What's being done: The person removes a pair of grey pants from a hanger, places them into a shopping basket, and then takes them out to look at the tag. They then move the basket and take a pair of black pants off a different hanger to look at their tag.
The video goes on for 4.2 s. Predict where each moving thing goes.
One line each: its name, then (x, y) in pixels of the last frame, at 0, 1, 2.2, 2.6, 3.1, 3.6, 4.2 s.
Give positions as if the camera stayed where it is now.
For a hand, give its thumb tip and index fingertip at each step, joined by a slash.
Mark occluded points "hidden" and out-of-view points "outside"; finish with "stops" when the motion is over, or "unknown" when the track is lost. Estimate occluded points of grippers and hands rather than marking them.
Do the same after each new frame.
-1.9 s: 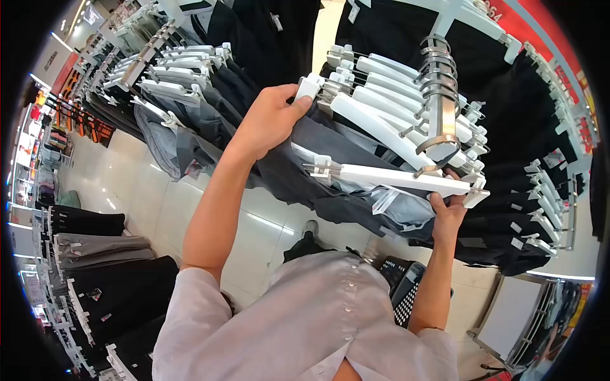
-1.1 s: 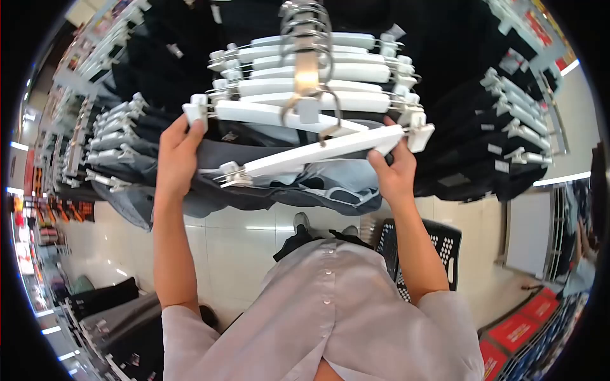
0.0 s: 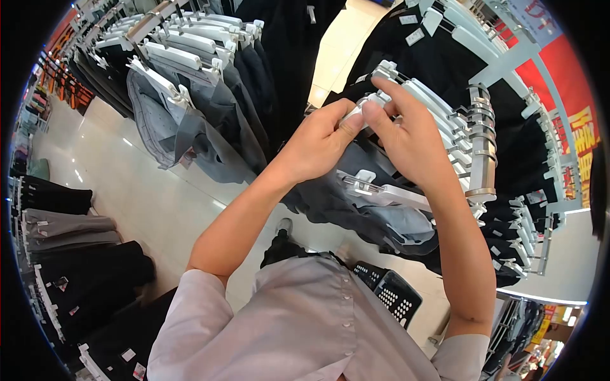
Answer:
white clip hanger: (434, 155) (444, 170) (369, 124) (369, 122) (376, 122) (379, 125) (369, 128)
dark grey pants: (348, 211) (344, 203) (350, 210) (346, 208) (360, 208) (359, 210) (347, 211)
left hand: (362, 116)/(362, 128) (368, 122)/(371, 120) (334, 137)/(333, 132) (331, 140)/(327, 134) (340, 136)/(343, 126) (342, 138)/(349, 124) (331, 132)/(334, 127)
right hand: (366, 109)/(376, 89) (358, 106)/(367, 99) (363, 130)/(377, 111) (358, 126)/(372, 106) (349, 122)/(368, 104) (358, 121)/(372, 110) (366, 136)/(380, 118)

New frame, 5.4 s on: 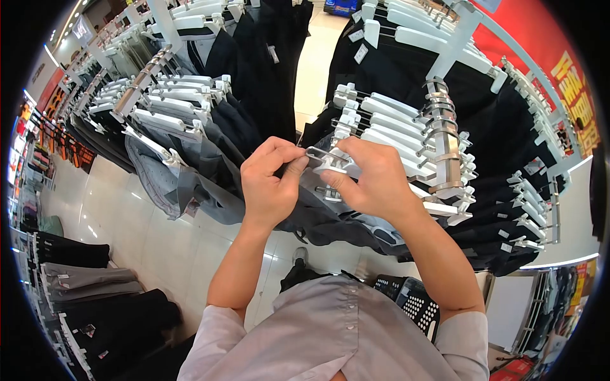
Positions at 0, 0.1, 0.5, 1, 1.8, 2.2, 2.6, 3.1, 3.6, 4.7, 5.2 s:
white clip hanger: (412, 189) (415, 190) (414, 187) (400, 184) (408, 197) (404, 202) stops
dark grey pants: (334, 224) (334, 224) (324, 214) (378, 221) (405, 240) (382, 240) (386, 238) (392, 238) (411, 243) stops
left hand: (302, 158)/(303, 154) (301, 160)/(302, 156) (299, 156)/(300, 151) (332, 158)/(329, 122) (343, 175)/(350, 164) (351, 193)/(355, 180) (354, 194)/(355, 181) (349, 189)/(353, 178) (343, 185)/(350, 173) (370, 198)/(362, 190) (371, 196)/(363, 187)
right hand: (325, 178)/(339, 155) (325, 177)/(340, 154) (353, 180)/(347, 140) (461, 245)/(466, 241) (453, 228)/(456, 208) (439, 227)/(454, 206) (438, 223)/(448, 208) (441, 220)/(450, 209) (459, 226)/(453, 213) (467, 204)/(450, 209) (466, 204)/(449, 209)

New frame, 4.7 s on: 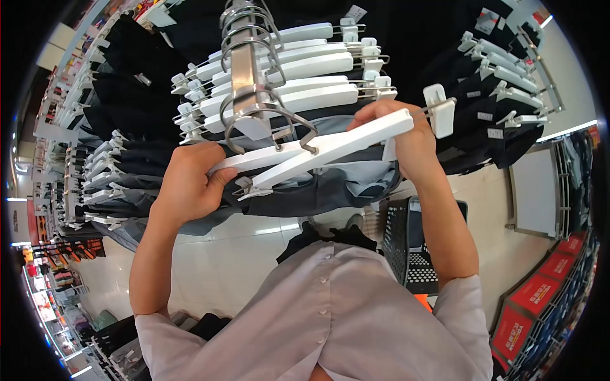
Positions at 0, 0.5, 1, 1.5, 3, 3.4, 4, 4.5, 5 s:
white clip hanger: (278, 153) (272, 151) (284, 150) (308, 134) (318, 134) (319, 130) (272, 146) (320, 130) (263, 118)
dark grey pants: (310, 195) (304, 198) (307, 195) (320, 187) (309, 198) (302, 197) (323, 188) (303, 193) (310, 168)
left hand: (233, 171)/(216, 170) (230, 169)/(213, 168) (222, 172)/(205, 171) (193, 181)/(198, 158) (201, 182)/(197, 169) (199, 185)/(195, 155) (215, 203)/(200, 185) (216, 194)/(214, 178) (197, 194)/(188, 181)
right hand: (378, 106)/(359, 123) (376, 106)/(357, 124) (377, 112)/(363, 129) (394, 104)/(377, 106) (221, 179)/(218, 168) (222, 173)/(219, 162) (224, 178)/(208, 164) (224, 173)/(207, 159) (416, 262)/(416, 263)

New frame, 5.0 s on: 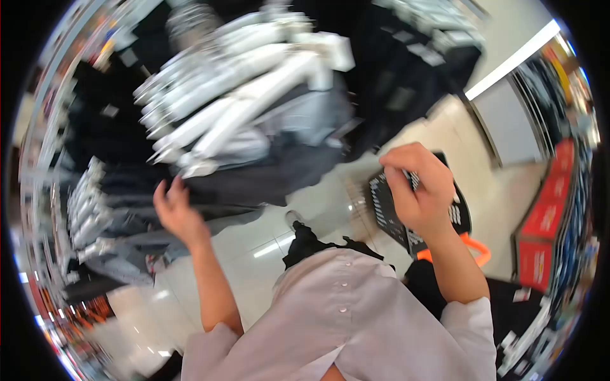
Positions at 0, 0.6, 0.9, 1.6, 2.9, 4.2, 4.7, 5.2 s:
dark grey pants with price tag: hidden (407, 197) (407, 197) (400, 196) (472, 196) (253, 298) (291, 293) (249, 301)
left hand: (174, 187)/(165, 180) (402, 208)/(406, 197) (413, 192)/(411, 188) (394, 189)/(390, 178) (480, 235)/(484, 218) (270, 342)/(268, 326) (258, 339)/(244, 321) (232, 331)/(217, 311)
right hand: (393, 165)/(391, 160) (464, 229)/(463, 227) (448, 227)/(448, 227) (400, 210)/(402, 217) (478, 221)/(475, 215) (303, 297)/(302, 263) (291, 297)/(284, 270) (282, 302)/(269, 269)

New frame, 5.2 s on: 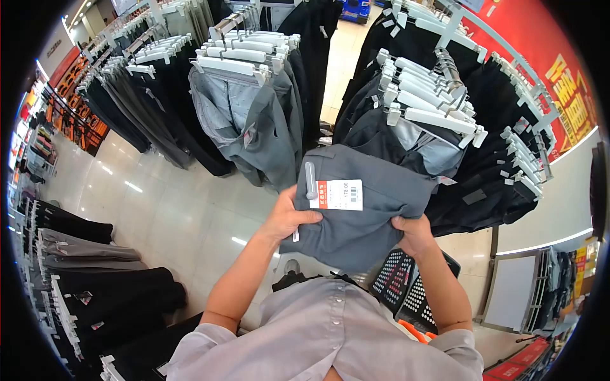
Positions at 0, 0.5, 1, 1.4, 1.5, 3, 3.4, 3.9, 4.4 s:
dark grey pants with price tag: (360, 205) (347, 213) (337, 233) (344, 213) (348, 213) (343, 225) (340, 193) (361, 200) (374, 215)
left hand: (321, 216)/(325, 191) (308, 212)/(334, 205) (321, 232)/(325, 220) (314, 226)/(306, 221) (316, 230)/(310, 226) (332, 219)/(318, 187) (332, 219)/(324, 182) (331, 154)/(337, 149) (323, 165)/(339, 157)
right hand: (392, 218)/(387, 198) (388, 208)/(389, 184) (342, 215)/(332, 198) (375, 180)/(367, 168) (384, 171)/(375, 162) (332, 188)/(336, 197) (362, 152)/(367, 151) (393, 145)/(398, 137) (425, 199)/(422, 187)

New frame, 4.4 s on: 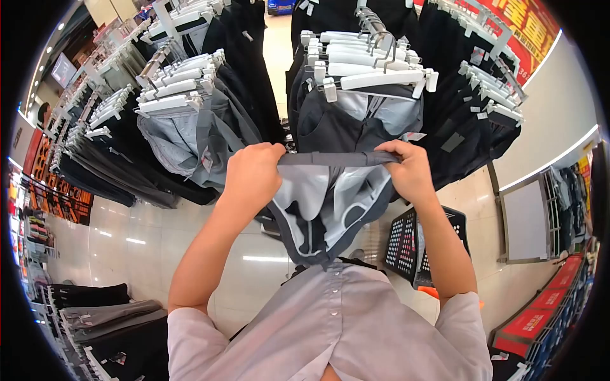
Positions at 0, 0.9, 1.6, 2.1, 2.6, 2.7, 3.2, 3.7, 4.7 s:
white clip hanger: (383, 78) (383, 78) (383, 78) (383, 78) (383, 78) (383, 78) (379, 79) (369, 83) (366, 85)
dark grey pants with price tag: (332, 198) (381, 151) (425, 121) (406, 131) (428, 115) (431, 118) (426, 123) (422, 130) (425, 141)
left hand: (262, 167)/(278, 154) (310, 121)/(318, 118) (351, 132)/(361, 116) (329, 142)/(334, 129) (416, 114)/(415, 110) (418, 108)/(416, 107) (431, 95)/(425, 98) (423, 103)/(418, 104) (422, 121)/(417, 119)
right hand: (384, 164)/(377, 153) (435, 129)/(431, 121) (459, 109)/(461, 103) (454, 112)/(455, 107) (435, 102)/(437, 100) (439, 100)/(441, 99) (440, 79)/(441, 64) (431, 89)/(431, 86) (428, 100)/(428, 99)

